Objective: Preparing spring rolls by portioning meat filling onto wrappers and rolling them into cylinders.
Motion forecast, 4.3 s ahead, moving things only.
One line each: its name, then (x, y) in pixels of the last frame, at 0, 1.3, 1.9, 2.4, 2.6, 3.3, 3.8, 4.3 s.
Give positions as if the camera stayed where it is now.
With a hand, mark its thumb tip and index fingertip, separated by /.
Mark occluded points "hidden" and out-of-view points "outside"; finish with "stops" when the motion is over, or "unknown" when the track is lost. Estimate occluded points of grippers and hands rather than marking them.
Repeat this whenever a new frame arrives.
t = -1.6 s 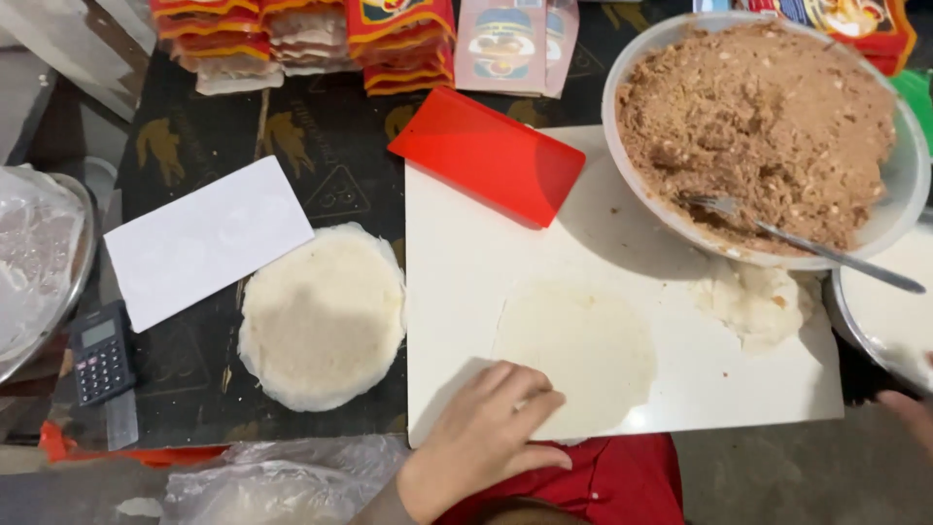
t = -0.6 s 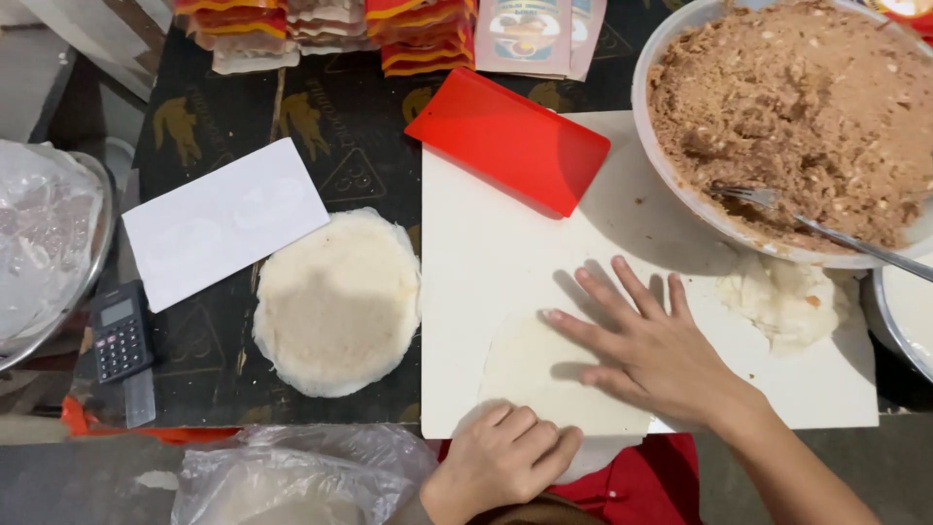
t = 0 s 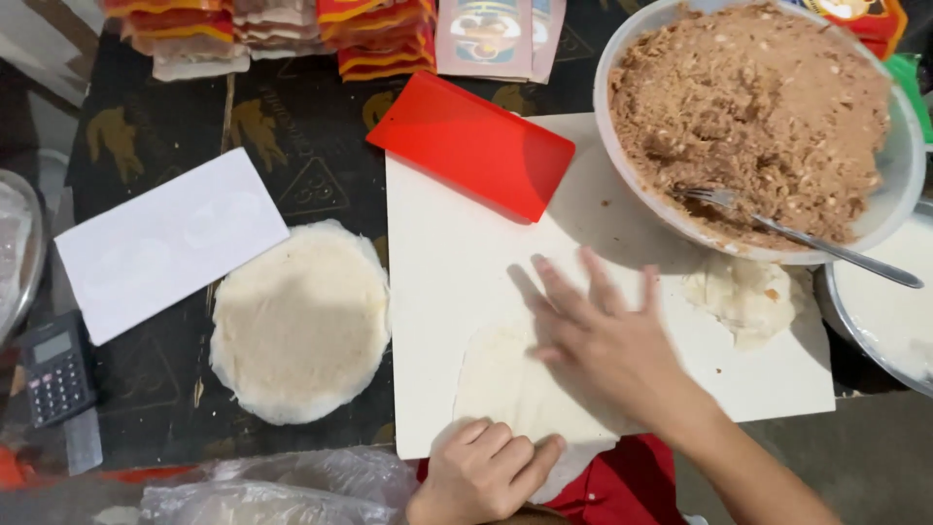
spring roll wrapper: (534, 401) (541, 400) (541, 400) (541, 400) (541, 400) (541, 400) (554, 373) (540, 384)
metal fork: (802, 238) (818, 244) (654, 413) (624, 413) (615, 401) (624, 413) (786, 215) (780, 243)
left hand: (553, 437)/(553, 448) (533, 412)/(544, 439) (521, 418)/(526, 411) (532, 443)/(535, 446) (538, 456)/(528, 463) (540, 448)/(526, 465) (524, 377)/(521, 389) (530, 425)/(533, 404)
right hand: (545, 363)/(539, 314) (893, 245)/(848, 233) (752, 439)/(673, 402) (730, 449)/(639, 404) (718, 443)/(621, 390) (725, 448)/(643, 409) (786, 308)/(740, 266) (563, 430)/(556, 397)

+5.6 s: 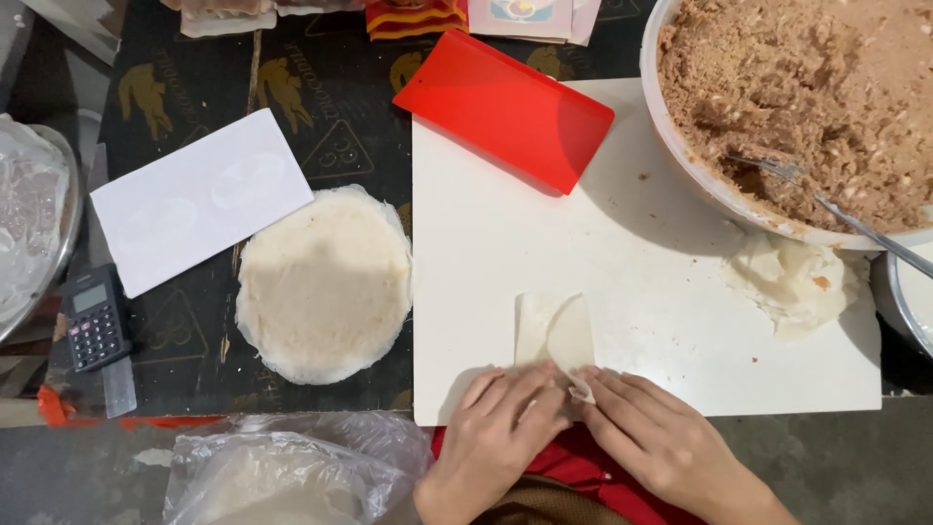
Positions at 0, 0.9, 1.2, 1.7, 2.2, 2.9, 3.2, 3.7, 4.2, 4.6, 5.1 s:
spring roll wrapper: (555, 350) (553, 330) (552, 321) (551, 294) (535, 288) (428, 160) stops
stack of round wrappers: (324, 286) (324, 286) (324, 286) (324, 286) (324, 286) (324, 286) (324, 286) (326, 299) (543, 334) (552, 331) (554, 331)
left hand: (571, 410)/(557, 388) (527, 341)/(528, 322) (515, 332)/(524, 315) (501, 293)/(518, 274) (382, 125)/(388, 75) (409, 170)/(392, 152) (403, 210)/(380, 169) (459, 524)/(496, 386) (519, 413)/(515, 350) (533, 403)/(523, 343) (543, 401)/(496, 333)
right hand: (595, 427)/(583, 402) (594, 353)/(579, 317) (595, 343)/(577, 304) (585, 304)/(570, 268) (597, 304)/(560, 282) (464, 170)/(446, 157) (477, 170)/(449, 137) (389, 319)/(399, 325) (537, 459)/(523, 383) (544, 398)/(548, 412) (544, 379)/(535, 383)

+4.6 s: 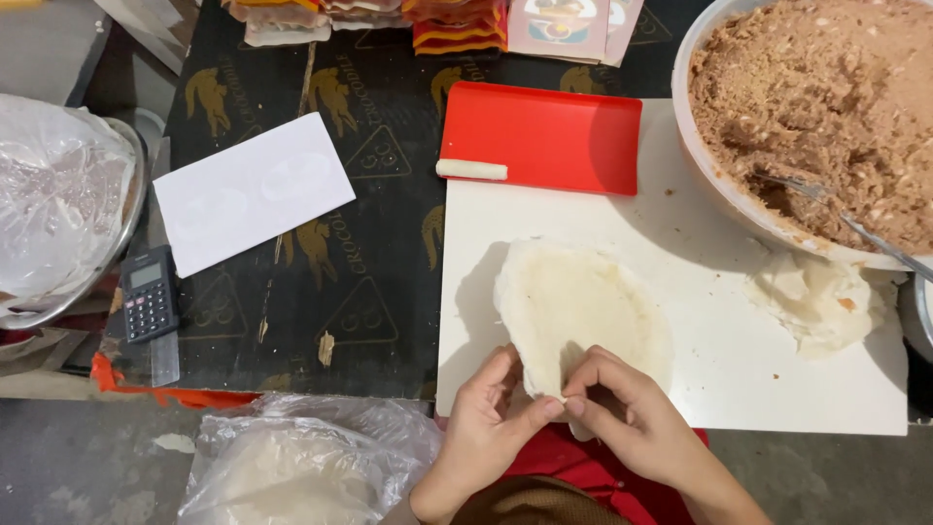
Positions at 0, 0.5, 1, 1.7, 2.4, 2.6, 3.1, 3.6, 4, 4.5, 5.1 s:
stack of round wrappers: (580, 332) (581, 334) (594, 342) (501, 363) (407, 297) stops
thin stack of round wrappers: hidden hidden hidden (614, 376) (557, 341) (561, 343) (565, 344) (561, 342) (568, 347) (542, 358) (535, 374)
left hand: (560, 398)/(552, 343) (568, 400)/(524, 333) (556, 391)/(554, 381) (431, 299)/(426, 309) (526, 387)/(532, 343) (533, 404)/(532, 350) (544, 398)/(532, 359) (535, 383)/(527, 361) (553, 389)/(537, 381) (516, 381)/(515, 364) (579, 434)/(520, 326)
right hand: (569, 397)/(572, 411) (569, 381)/(559, 384) (589, 353)/(585, 368) (638, 323)/(629, 298) (578, 343)/(567, 330) (569, 368)/(569, 349) (554, 387)/(557, 370) (550, 386)/(544, 373) (552, 384)/(540, 390) (568, 370)/(574, 382) (580, 388)/(568, 407)

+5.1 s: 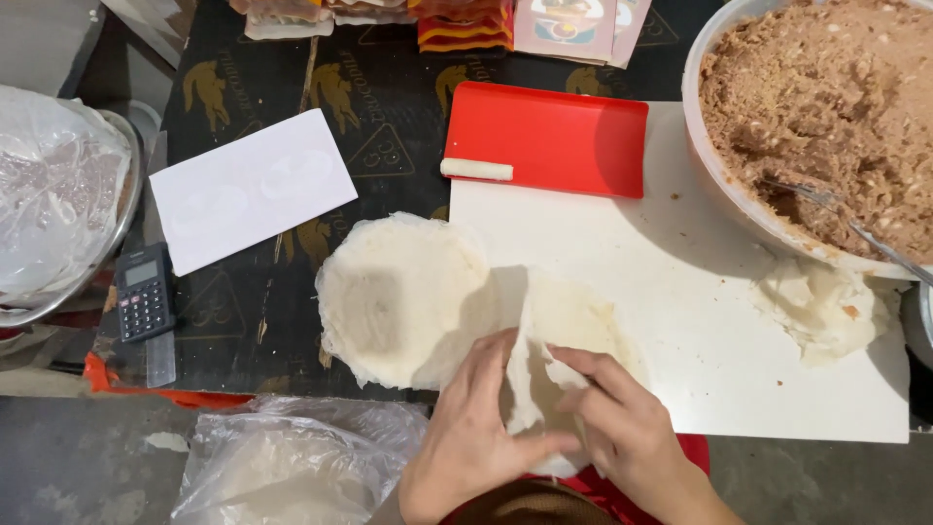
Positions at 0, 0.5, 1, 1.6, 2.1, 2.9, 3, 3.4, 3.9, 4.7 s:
spring roll wrapper: (580, 357) (592, 367) (622, 357) (617, 397) (615, 352) (608, 366) (600, 377) (592, 385) (588, 381) (588, 377)
thin stack of round wrappers: (539, 379) (552, 418) (441, 348) (353, 313) stops
left hand: (583, 441)/(524, 330) (540, 376)/(541, 355) (381, 321)/(382, 330) (600, 345)/(580, 328) (558, 388)/(584, 389) (578, 399)/(602, 413) (573, 402)/(595, 416) (580, 418)/(585, 427) (585, 420)/(581, 433) (585, 419)/(595, 425)
right hand: (583, 393)/(571, 413) (566, 382)/(607, 345) (685, 311)/(716, 330) (688, 354)/(696, 315) outside outside outside (633, 395)/(621, 313) (590, 365)/(578, 290) (639, 365)/(633, 310)

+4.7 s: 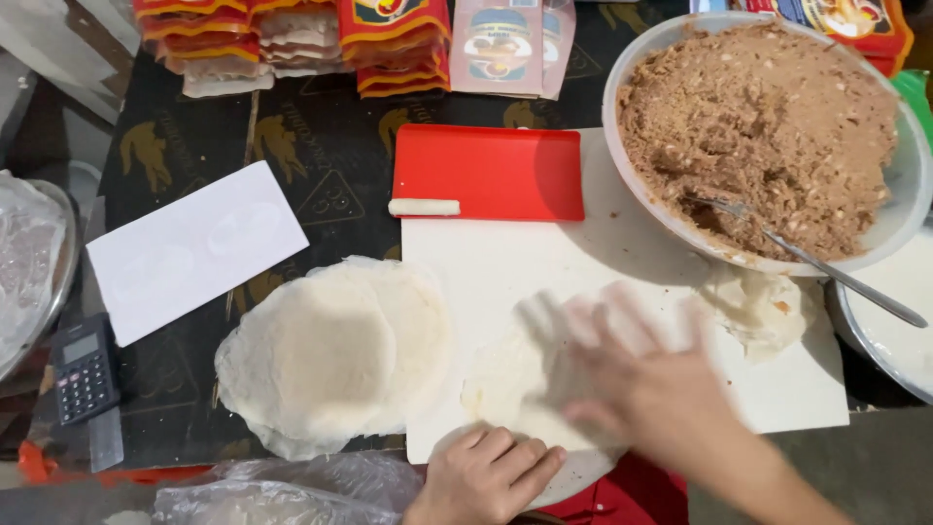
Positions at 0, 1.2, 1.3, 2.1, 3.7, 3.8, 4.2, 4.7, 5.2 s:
metal fork: (805, 258) (782, 255) (771, 299) (649, 436) (808, 238) (795, 257) stops
spring roll wrapper: (545, 405) (552, 404) (552, 404) (552, 404) (564, 376) (560, 377) (548, 389) (554, 395) (564, 392)
left hand: (547, 447)/(557, 452) (550, 439)/(554, 449) (551, 438)/(553, 448) (519, 430)/(511, 427) (525, 368)/(532, 350) (538, 362)/(531, 341) (544, 451)/(538, 422) (488, 442)/(477, 428) (530, 437)/(544, 441)
right hand: (597, 384)/(583, 332) (819, 270)/(791, 251) (806, 317)/(767, 288) (720, 464)/(652, 420) (800, 225)/(808, 254) (746, 288)/(721, 273) (573, 451)/(569, 414) (543, 452)/(514, 419) (625, 454)/(605, 423)

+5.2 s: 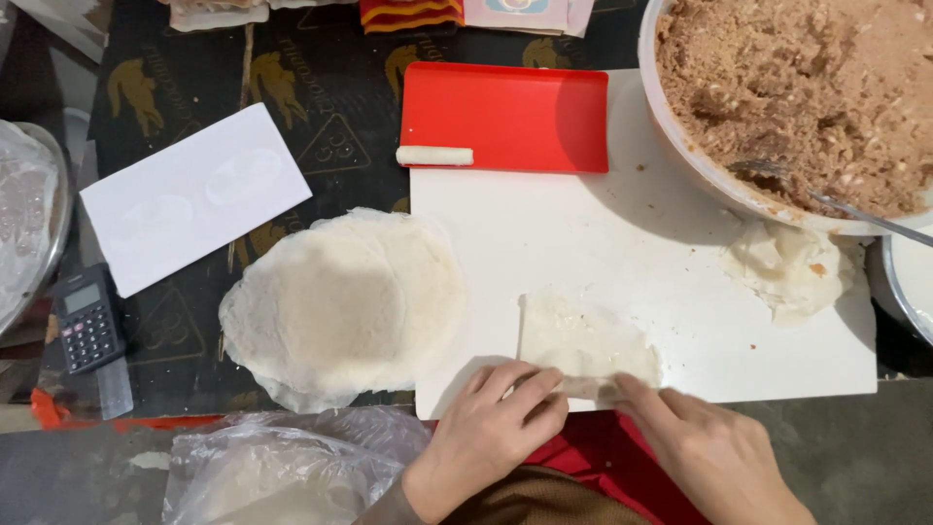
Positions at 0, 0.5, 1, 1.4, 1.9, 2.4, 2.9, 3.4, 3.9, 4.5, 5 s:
spring roll wrapper: (583, 350) (565, 347) (566, 337) (565, 332) (575, 313) (565, 294) (487, 169) (430, 156) stops
thin stack of round wrappers: (312, 321) (312, 321) (312, 321) (312, 321) (312, 321) (312, 321) (312, 321) (312, 321) (331, 329) (543, 411) (535, 317)
left hand: (546, 394)/(560, 399) (552, 393)/(551, 379) (563, 355)/(541, 351) (549, 339)/(537, 333) (534, 317)/(551, 300) (548, 325)/(544, 270) (440, 196)/(425, 156) (426, 212)/(381, 165) (401, 335)/(392, 325) (357, 337)/(461, 301) (453, 356)/(518, 336)
right hand: (642, 414)/(622, 382) (590, 427)/(570, 393) (593, 363)/(584, 338) (601, 356)/(588, 327) (605, 331)/(590, 298) (605, 322)/(587, 285) (530, 179)/(521, 164) (486, 168)/(459, 121) (448, 351)/(392, 305) (551, 323)/(533, 304) (499, 423)/(505, 367)

